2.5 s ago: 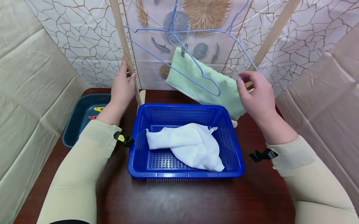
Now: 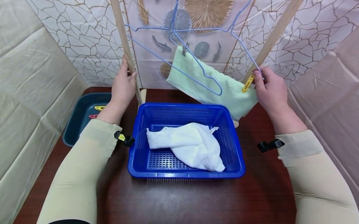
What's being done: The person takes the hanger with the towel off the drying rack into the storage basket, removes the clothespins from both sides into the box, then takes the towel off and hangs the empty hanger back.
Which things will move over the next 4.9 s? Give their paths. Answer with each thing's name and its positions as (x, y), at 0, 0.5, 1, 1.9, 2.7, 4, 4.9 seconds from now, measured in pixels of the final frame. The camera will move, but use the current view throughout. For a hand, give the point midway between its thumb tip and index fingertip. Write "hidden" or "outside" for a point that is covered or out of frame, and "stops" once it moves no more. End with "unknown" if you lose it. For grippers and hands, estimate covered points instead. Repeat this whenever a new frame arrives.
light blue wire hanger: (231, 32) (232, 32) (234, 30) (256, 22) (289, 37) (335, 68) (335, 91)
light green towel: (210, 83) (213, 85) (216, 86) (230, 85) (249, 99) (270, 123) (275, 139)
gray clothespin: (185, 49) (187, 50) (188, 50) (200, 43) (222, 52) (243, 76) (234, 100)
yellow clothespin: (248, 84) (252, 83) (254, 84) (272, 83) (298, 102) (331, 135) (336, 147)
left hand: (135, 63) (135, 63) (135, 63) (135, 63) (136, 69) stops
right hand: (257, 73) (260, 71) (265, 71) (286, 70) (314, 92) (353, 129) outside

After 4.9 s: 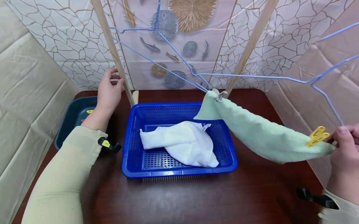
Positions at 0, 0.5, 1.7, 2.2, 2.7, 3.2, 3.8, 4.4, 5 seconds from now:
light blue wire hanger: (311, 83) (279, 76) (209, 70) (195, 67) (184, 65) (181, 64) (180, 66) (179, 68) (180, 70)
light green towel: (261, 132) (246, 129) (201, 121) (191, 118) (183, 118) (180, 117) stops
gray clothespin: (221, 96) (200, 96) (153, 99) (143, 97) (133, 98) (131, 97) (131, 97) (131, 98) (130, 102)
yellow clothespin: (317, 136) (297, 127) (245, 110) (233, 106) (224, 104) (220, 103) (220, 104) stops
left hand: (125, 73) (125, 78) (118, 97) (129, 98) (134, 97) (135, 96) (136, 96) (136, 99) (135, 100)
right hand: (339, 133) (317, 122) (257, 101) (245, 96) (234, 94) (231, 94) stops

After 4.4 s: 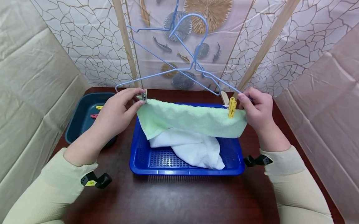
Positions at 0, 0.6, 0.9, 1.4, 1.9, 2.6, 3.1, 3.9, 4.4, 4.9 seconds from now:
gray clothespin: (144, 96) (144, 100) (143, 100) (141, 99) (139, 97) (127, 96) (118, 101) (110, 103) hidden hidden
left hand: (149, 97) (148, 98) (145, 97) (141, 93) (136, 90) (124, 90) (116, 94) (117, 103) (111, 108) (106, 112)

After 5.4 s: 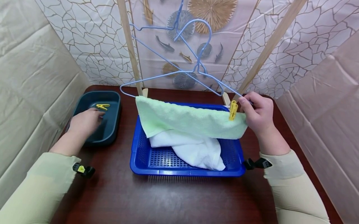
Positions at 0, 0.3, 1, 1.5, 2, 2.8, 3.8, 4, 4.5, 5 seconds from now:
gray clothespin: hidden hidden (102, 121) (93, 122) stops
left hand: (108, 116) (107, 119) (106, 121) (108, 121) (109, 116) (119, 112) (151, 112) (159, 111) (180, 108) (201, 106)

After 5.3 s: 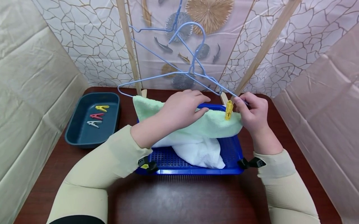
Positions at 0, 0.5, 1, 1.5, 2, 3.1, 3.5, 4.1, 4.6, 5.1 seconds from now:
light green towel: (195, 126) (197, 131) (201, 132) (201, 131) (201, 132) (200, 130) (198, 128) (194, 124) (190, 122) (189, 121)
yellow clothespin: (229, 110) (229, 110) (229, 110) (229, 111) (227, 113) (224, 108) (218, 106) (206, 100) (191, 100) (170, 97)
left hand: (211, 106) (226, 105) (234, 105) (236, 107) (234, 108) (229, 103) (223, 101) (210, 100) (196, 99) (174, 96)

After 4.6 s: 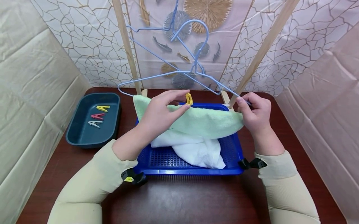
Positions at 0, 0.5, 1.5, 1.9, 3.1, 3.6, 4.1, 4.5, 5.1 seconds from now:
yellow clothespin: (189, 100) (168, 97) (116, 101) (106, 108) (95, 126) (98, 127) (99, 131) stops
left hand: (194, 99) (171, 96) (122, 100) (113, 106) (106, 125) (107, 129) (107, 131) (106, 132) (105, 126)

